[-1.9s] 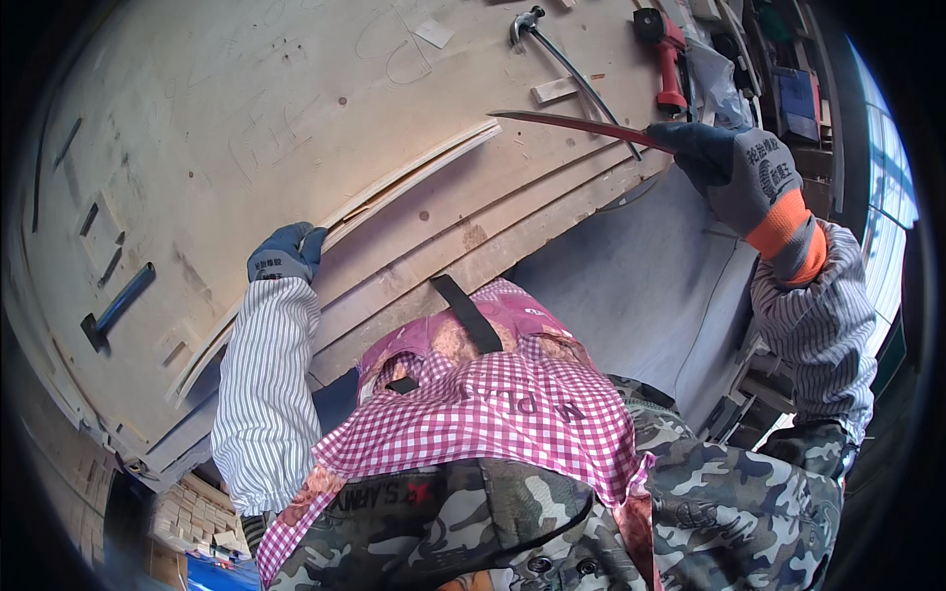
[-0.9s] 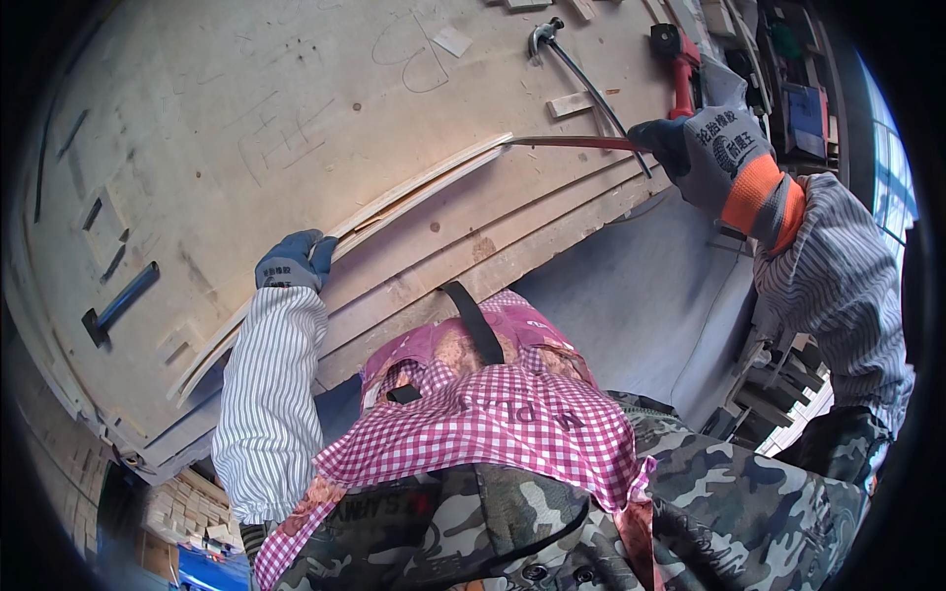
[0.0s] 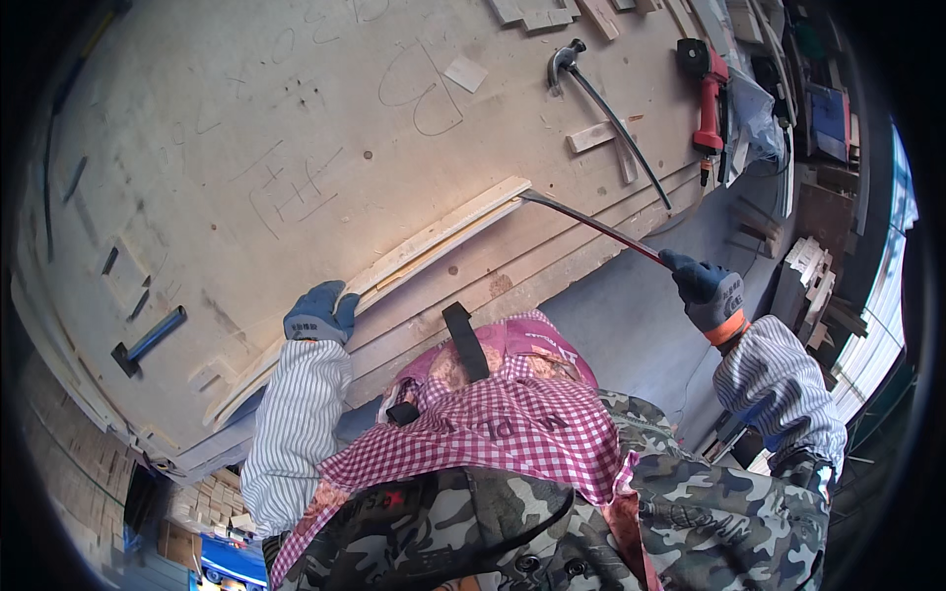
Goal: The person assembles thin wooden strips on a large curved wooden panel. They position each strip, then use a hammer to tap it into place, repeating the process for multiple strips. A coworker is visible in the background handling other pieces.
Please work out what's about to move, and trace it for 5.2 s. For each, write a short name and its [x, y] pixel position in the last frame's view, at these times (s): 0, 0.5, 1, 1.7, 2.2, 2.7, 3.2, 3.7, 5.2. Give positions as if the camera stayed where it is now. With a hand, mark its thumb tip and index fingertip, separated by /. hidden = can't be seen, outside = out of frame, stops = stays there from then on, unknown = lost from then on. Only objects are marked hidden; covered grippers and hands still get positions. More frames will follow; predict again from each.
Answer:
red metal pry bar: [609, 232] [595, 184] [598, 222] [582, 175] [589, 194] [623, 189] [644, 149] [673, 118] [578, 207]
long layered plywood strip: [361, 287] [357, 279] [354, 288] [342, 261] [357, 277] [358, 288] [380, 275] [334, 271] [355, 250]
left hand: [349, 298]/[336, 284] [346, 285]/[332, 275] [346, 294]/[329, 280] [362, 266]/[339, 250] [377, 284]/[349, 265] [390, 308]/[352, 264] [386, 291]/[362, 259] [335, 267]/[327, 258] [365, 249]/[342, 234]
right hand: [679, 279]/[667, 263] [674, 191]/[656, 181] [674, 255]/[654, 239] [630, 177]/[622, 166] [637, 213]/[642, 205] [674, 216]/[684, 214] [697, 159]/[701, 153] [708, 189]/[704, 183] [656, 237]/[656, 227]

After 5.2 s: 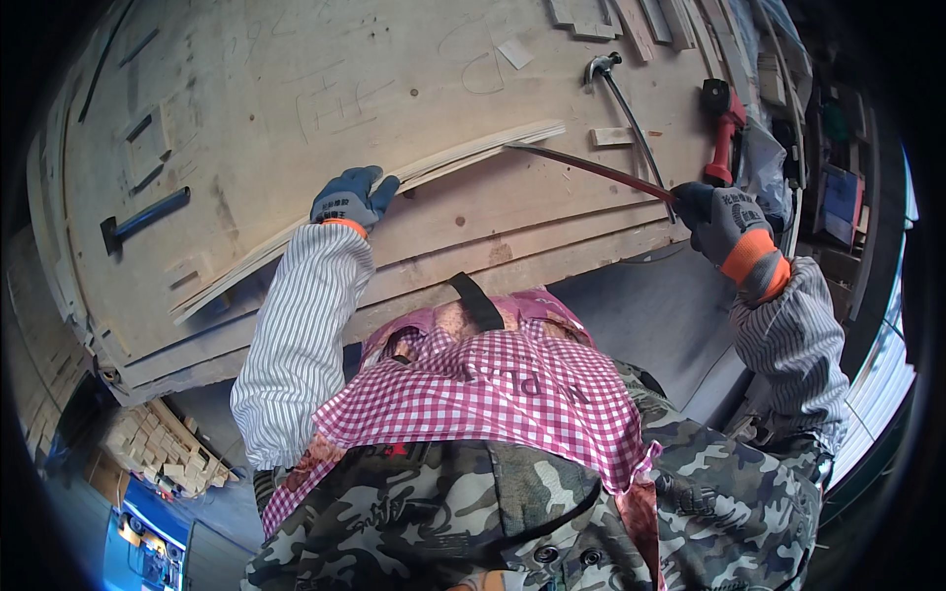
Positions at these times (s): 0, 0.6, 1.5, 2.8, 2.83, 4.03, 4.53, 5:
red metal pry bar: [609, 173] [582, 154] [573, 178] [623, 148] [623, 146] [636, 141] [622, 190] [624, 152]
left hand: [393, 183]/[372, 170] [387, 196]/[356, 189] [433, 168]/[407, 146] [433, 166]/[405, 153] [433, 166]/[405, 154] [434, 173]/[409, 158] [438, 190]/[409, 170] [427, 180]/[400, 159]
right hand: [679, 208]/[678, 204] [671, 176]/[646, 152] [629, 209]/[620, 198] [698, 175]/[684, 158] [697, 165]/[683, 150] [694, 146]/[688, 140] [692, 242]/[681, 216] [689, 172]/[677, 159]

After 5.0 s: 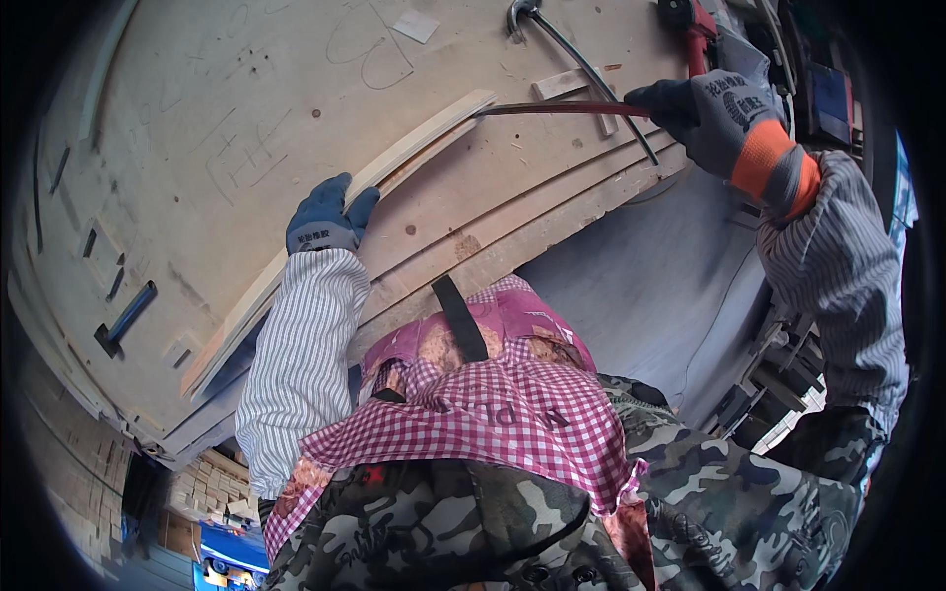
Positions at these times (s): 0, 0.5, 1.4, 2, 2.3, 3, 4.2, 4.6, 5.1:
red metal pry bar: [576, 106] [539, 36] [611, 107] [514, 98] [480, 79] [539, 91] [582, 110] [448, 173] [431, 180]
long layered plywood strip: [322, 222] [333, 238] [328, 220] [313, 236] stops
left hand: [369, 193]/[339, 177] [383, 198]/[354, 187] [368, 184]/[344, 176] [298, 261]/[272, 247] [304, 256]/[267, 233] [305, 257]/[275, 243] [303, 260]/[272, 249] [309, 254]/[277, 242] [311, 253]/[278, 242]
right hand: [663, 115]/[645, 100] outside [724, 142]/[698, 103] [585, 68]/[579, 57] [528, 25]/[533, 16] [632, 68]/[614, 59] [689, 140]/[668, 114] [575, 152]/[529, 129] [535, 158]/[492, 141]

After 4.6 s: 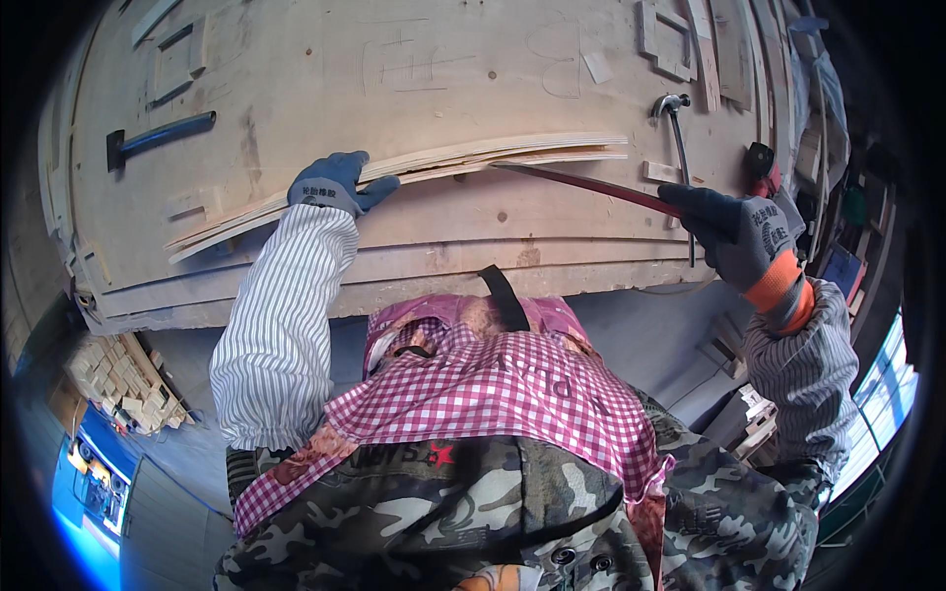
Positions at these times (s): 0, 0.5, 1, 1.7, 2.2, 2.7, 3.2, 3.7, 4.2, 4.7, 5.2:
red metal pry bar: [599, 186] [575, 183] [551, 221] [585, 185] [569, 206] [583, 192] [516, 178] [509, 153] [536, 166] [518, 146] [485, 162]
left hand: [390, 183]/[356, 155] [394, 183]/[357, 156] [392, 189]/[355, 161] [395, 186]/[357, 160] [388, 187]/[353, 163] [391, 182]/[357, 150] [284, 187]/[234, 166] [300, 179]/[270, 153] [306, 182]/[281, 163] [309, 171]/[294, 165] [314, 167]/[296, 162]
right hand: [696, 222]/[675, 191] [664, 212]/[641, 184] [622, 287]/[612, 254] [669, 227]/[654, 200] [631, 277]/[626, 245] [666, 239]/[650, 208] [617, 203]/[584, 175] [595, 157]/[573, 139] [617, 184]/[597, 163] [618, 160]/[591, 141] [605, 175]/[565, 150]

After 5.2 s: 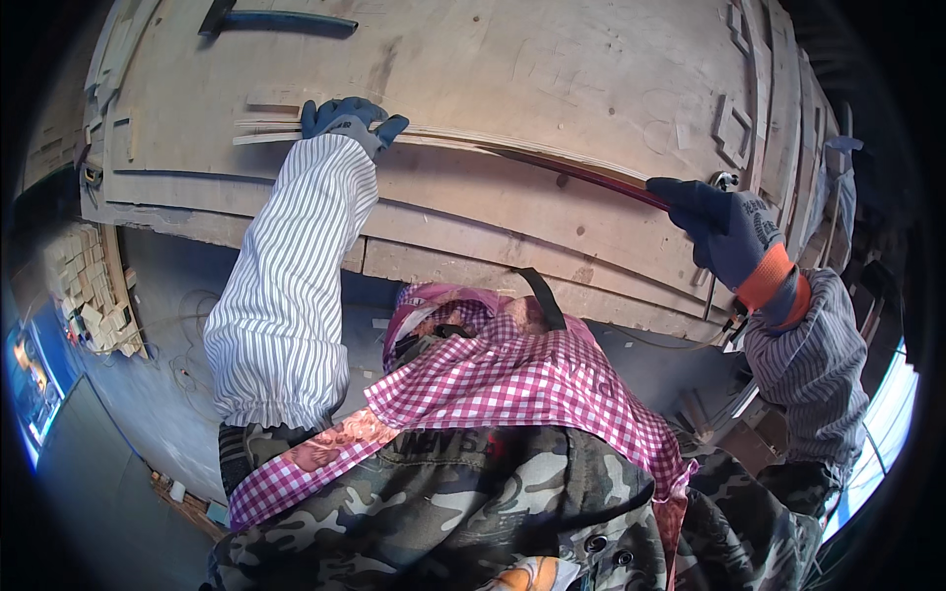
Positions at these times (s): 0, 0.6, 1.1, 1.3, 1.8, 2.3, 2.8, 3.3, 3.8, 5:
red metal pry bar: [588, 174] [589, 169] [557, 211] [562, 234] [548, 247] [579, 206] [605, 200] [617, 201] [592, 245] [606, 190]
long layered plywood strip: [473, 143] [470, 145] [467, 154] [475, 163] [491, 158] [500, 139] [498, 151] [498, 156] [495, 166] [484, 141]
left hand: [396, 124]/[374, 114] [401, 128]/[377, 117] [402, 144]/[379, 129] [417, 151]/[391, 132] [427, 150]/[402, 126] [457, 132]/[446, 97] [485, 148]/[454, 123] [492, 154]/[452, 137] [488, 168]/[451, 145] [454, 128]/[444, 126]
right hand: [684, 217]/[657, 187] [676, 202]/[657, 182] [631, 276]/[617, 251] [625, 308]/[616, 282] [587, 334]/[588, 305] [640, 272]/[629, 247] [680, 247]/[662, 231] [698, 247]/[678, 228] [656, 323]/[648, 297] [674, 234]/[663, 226]

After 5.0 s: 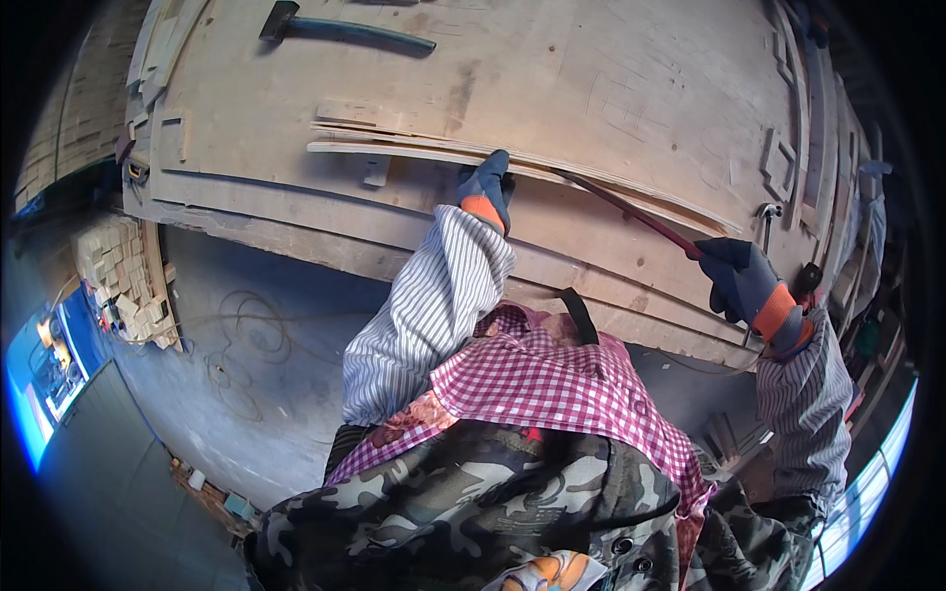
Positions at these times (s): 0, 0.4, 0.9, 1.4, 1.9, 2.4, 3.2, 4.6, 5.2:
red metal pry bar: [641, 216] [642, 215] [663, 215] [644, 222] [618, 249] [613, 227] [660, 223] [627, 232] [588, 264]
long layered plywood strip: [526, 165] [522, 170] [538, 176] [547, 180] [546, 184] [546, 168] [589, 175] [630, 196] [625, 188]
left hand: [498, 152]/[488, 149] [512, 169]/[509, 172] [518, 199]/[527, 171] [538, 181]/[510, 159] [540, 175]/[511, 156] [522, 165]/[501, 129] [530, 167]/[492, 152] [496, 200]/[479, 181] [488, 190]/[474, 181]
right hand: [705, 259]/[696, 252] [710, 258]/[698, 243] [732, 243]/[717, 231] [703, 265]/[690, 246] [658, 313]/[651, 287] [656, 287]/[648, 264] [713, 284]/[704, 263] [701, 271]/[686, 256] [630, 359]/[633, 325]

